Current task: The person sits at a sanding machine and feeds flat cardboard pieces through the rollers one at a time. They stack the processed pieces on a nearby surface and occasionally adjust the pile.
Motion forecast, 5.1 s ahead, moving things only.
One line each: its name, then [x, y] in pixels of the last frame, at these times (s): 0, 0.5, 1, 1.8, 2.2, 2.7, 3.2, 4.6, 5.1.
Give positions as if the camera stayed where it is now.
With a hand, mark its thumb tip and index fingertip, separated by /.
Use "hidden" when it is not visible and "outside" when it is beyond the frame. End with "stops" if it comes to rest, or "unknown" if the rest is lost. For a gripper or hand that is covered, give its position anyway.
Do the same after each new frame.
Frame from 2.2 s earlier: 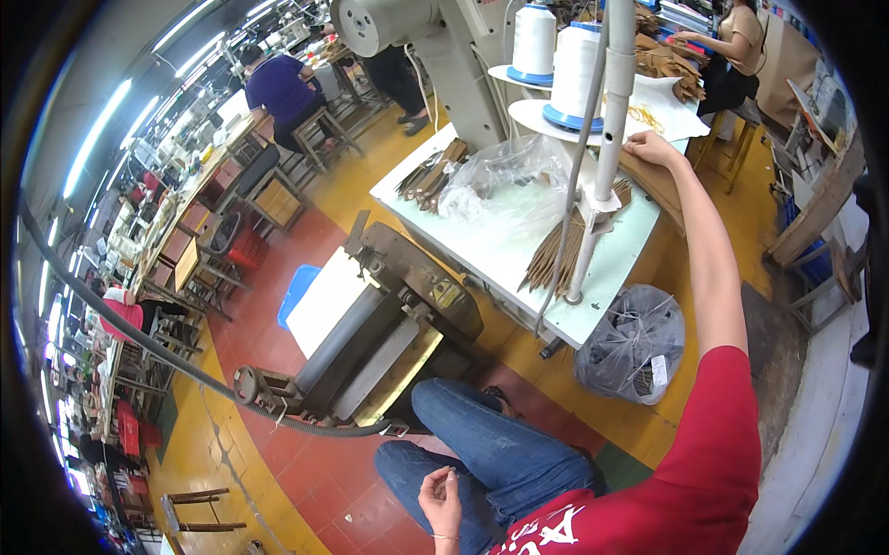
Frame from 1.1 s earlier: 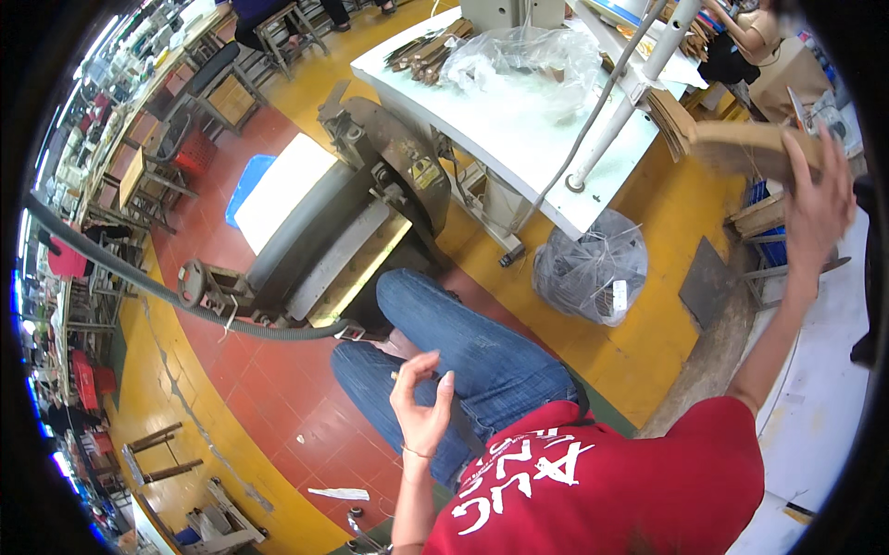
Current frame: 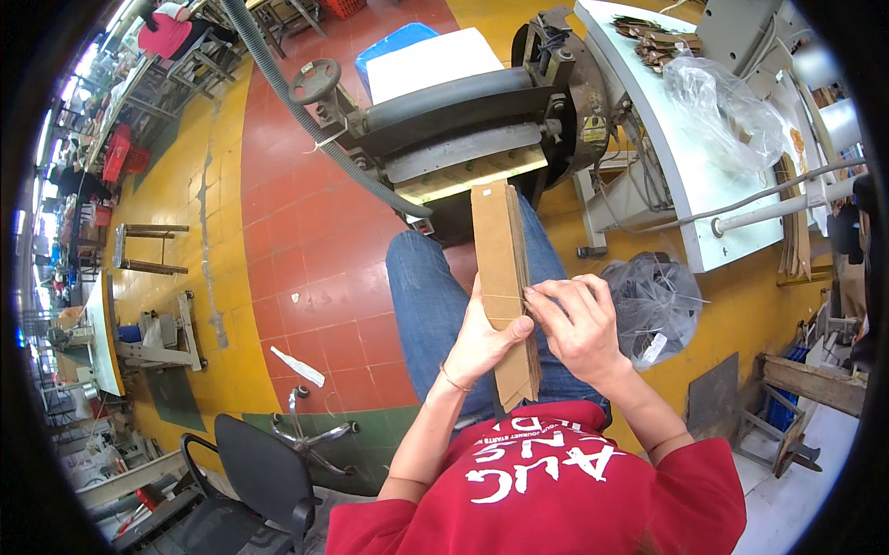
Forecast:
bundle of brown cardboard strips: [503, 291] [502, 299] [512, 323] [511, 269] [477, 294] [453, 272] [448, 281] [452, 297] [447, 283]
brown cardboard strip: hidden hidden hidden hidden hidden hidden [482, 192] [425, 70] [425, 70]
brown cardboard strip: hidden hidden hidden hidden hidden hidden hidden [483, 149] [428, 62]
left hand: [534, 323]/[505, 268] [511, 320]/[508, 280] [490, 389]/[522, 332] [538, 334]/[484, 263] [446, 296]/[481, 267] [454, 272]/[458, 233] [433, 267]/[448, 234] [443, 283]/[448, 256] [451, 264]/[443, 242]
right hand: [545, 316]/[538, 293] [548, 317]/[554, 337] [656, 201]/[650, 227] [495, 307]/[510, 260] [459, 297]/[474, 255] [478, 293]/[489, 275] [509, 216]/[509, 215] [520, 157]/[531, 160] [493, 260]/[497, 254]

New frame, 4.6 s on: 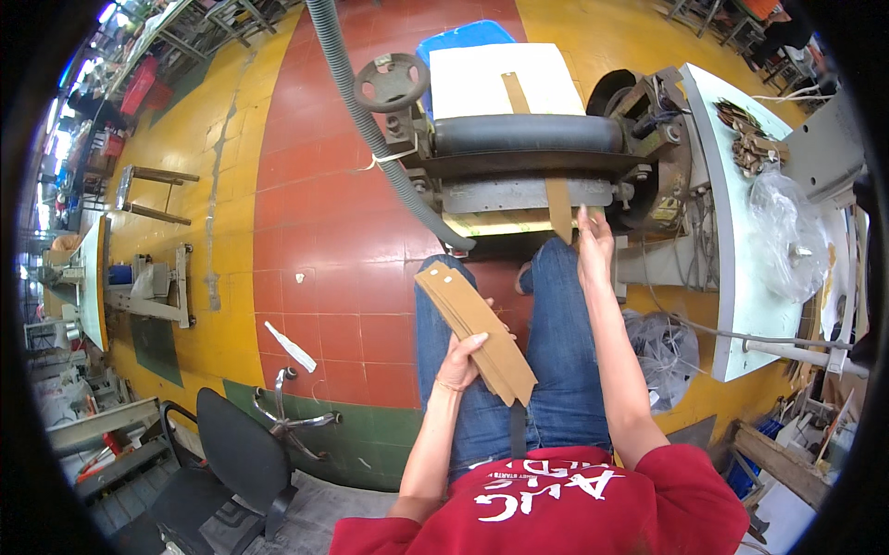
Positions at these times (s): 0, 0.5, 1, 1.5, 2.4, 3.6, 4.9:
brown cardboard strip: [558, 205] [521, 86] stops
brown cardboard strip: hidden [497, 304] [569, 218] [545, 89] stops
brown cardboard strip: hidden hidden hidden hidden hidden [556, 304] [499, 92]
left hand: [483, 337]/[489, 302] [494, 316]/[487, 285] [470, 338]/[474, 303] [497, 323]/[490, 292] [481, 334]/[487, 302] [461, 334]/[479, 303] [477, 316]/[477, 293]
right hand: [583, 211]/[589, 211] [537, 322]/[541, 314] [590, 209]/[578, 208] [518, 352]/[521, 340] [558, 235]/[567, 240] [569, 305]/[564, 303] [509, 342]/[515, 335]

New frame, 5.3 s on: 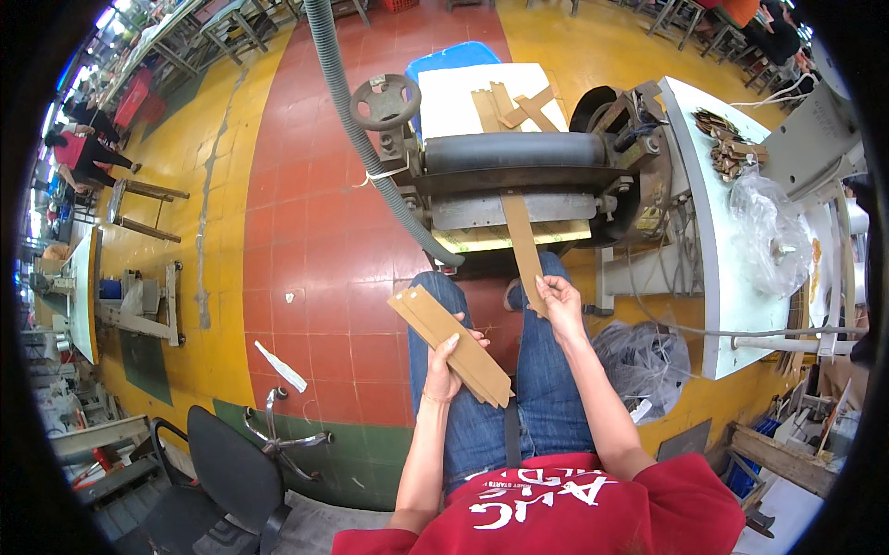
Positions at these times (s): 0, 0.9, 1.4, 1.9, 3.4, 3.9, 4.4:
brown cardboard strip: [524, 253] [520, 94] stops
brown cardboard strip: hidden [532, 263] [476, 93] stops
brown cardboard strip: hidden hidden hidden hidden [473, 328] [530, 237] [506, 112]
left hand: [454, 337]/[460, 315] [452, 332]/[476, 304] [472, 337]/[466, 311] [455, 334]/[469, 310] [464, 326]/[461, 309] [448, 329]/[455, 311] [461, 327]/[470, 306]
right hand: [538, 279]/[538, 281] [537, 283]/[535, 285] [530, 271]/[526, 270] [537, 265]/[533, 276] [504, 322]/[497, 310] [532, 238]/[525, 245] [519, 315]/[505, 318]

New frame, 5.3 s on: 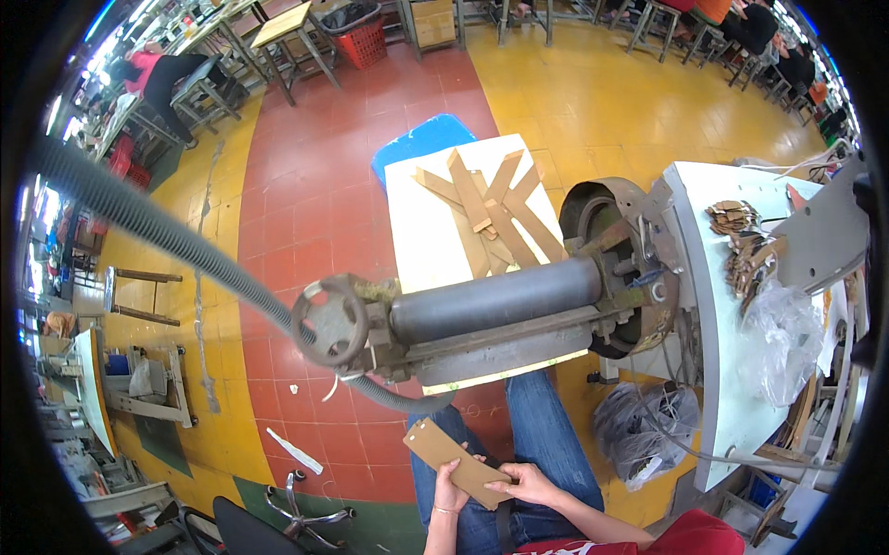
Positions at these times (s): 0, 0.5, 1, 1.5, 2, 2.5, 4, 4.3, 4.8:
brown cardboard strip: hidden [481, 424] [516, 392] [468, 255] hidden hidden hidden hidden hidden
brown cardboard strip: hidden hidden hidden hidden [532, 411] [516, 395] [492, 242] stops
brown cardboard strip: hidden hidden hidden hidden hidden hidden [492, 421] [499, 463] [513, 403]
left hand: [456, 460]/[465, 445] [436, 466]/[455, 451] [433, 469]/[454, 446] [467, 460]/[467, 437] [439, 464]/[458, 436] [438, 465]/[457, 436] [435, 459]/[445, 437] [438, 458]/[450, 437] [421, 467]/[447, 441]
right hand: [488, 485]/[495, 483] [527, 450]/[525, 446] [534, 416]/[527, 419] [497, 487]/[503, 472] [551, 415]/[549, 406] [546, 425]/[544, 415] [515, 430]/[514, 419] [541, 462]/[538, 453] [534, 418]/[531, 413]

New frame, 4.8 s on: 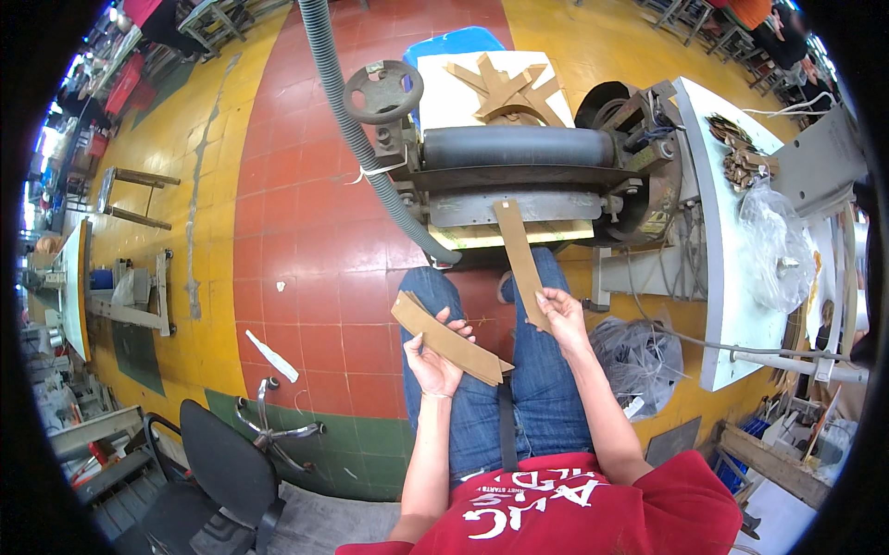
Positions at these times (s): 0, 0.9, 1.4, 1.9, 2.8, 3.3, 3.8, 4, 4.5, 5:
brown cardboard strip: [522, 264] [509, 112] hidden hidden hidden hidden hidden hidden hidden hidden
brown cardboard strip: hidden [467, 304] [528, 249] [516, 265] [483, 86] hidden hidden hidden hidden hidden
brown cardboard strip: hidden hidden hidden hidden hidden [495, 146] [512, 233] [503, 95] stops
left hand: [416, 335]/[446, 310] [452, 324]/[454, 313] [450, 324]/[456, 312] [449, 325]/[459, 319] [457, 323]/[466, 320] [431, 323]/[455, 315] [426, 325]/[453, 312] [429, 324]/[454, 307] [455, 323]/[464, 315] [453, 328]/[453, 315]
right hand: [537, 296]/[534, 293] [508, 333]/[510, 328] [542, 276]/[537, 278] [526, 294]/[523, 296] [482, 353]/[493, 343] [543, 289]/[547, 289] [536, 269]/[527, 266] [540, 248]/[529, 252] [518, 331]/[526, 305] [538, 299]/[540, 271]

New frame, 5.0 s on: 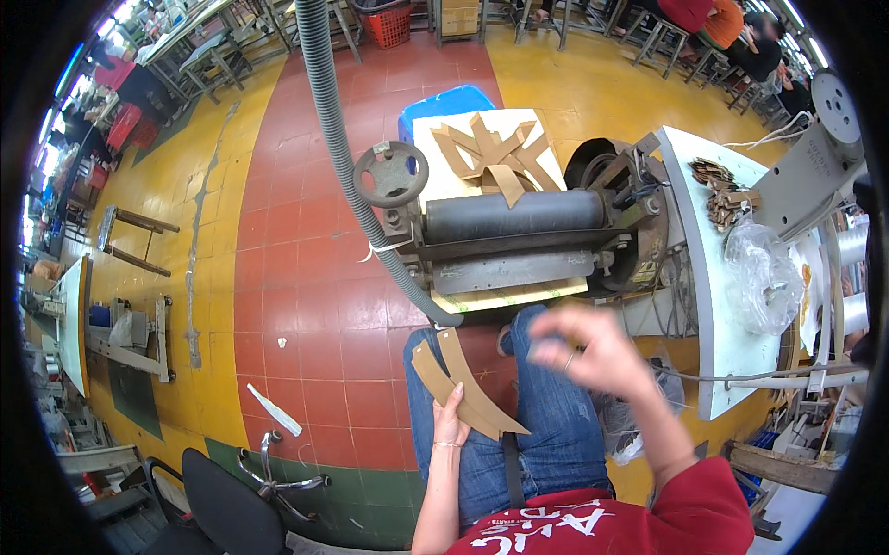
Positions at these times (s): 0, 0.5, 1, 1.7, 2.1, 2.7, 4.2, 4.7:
bundle of brown cardboard strips: [463, 390] [457, 390] [458, 389] [458, 388] [458, 386] [464, 380] [439, 354] [464, 358]
brown cardboard strip: [503, 182] [503, 179] [495, 151] [493, 147] [479, 172] [479, 172] hidden hidden
left hand: [459, 386]/[458, 374] [457, 387]/[453, 373] [459, 389]/[457, 378] [458, 392]/[458, 381] [457, 387]/[457, 376] [472, 380]/[472, 366] [454, 349]/[456, 332] [478, 363]/[481, 354]
right hand: [540, 359]/[540, 333] [482, 183]/[501, 170] [504, 170]/[505, 137] [506, 171]/[490, 144] [514, 159]/[517, 133] [513, 420]/[521, 392] [542, 337]/[538, 343] [512, 355]/[507, 349]

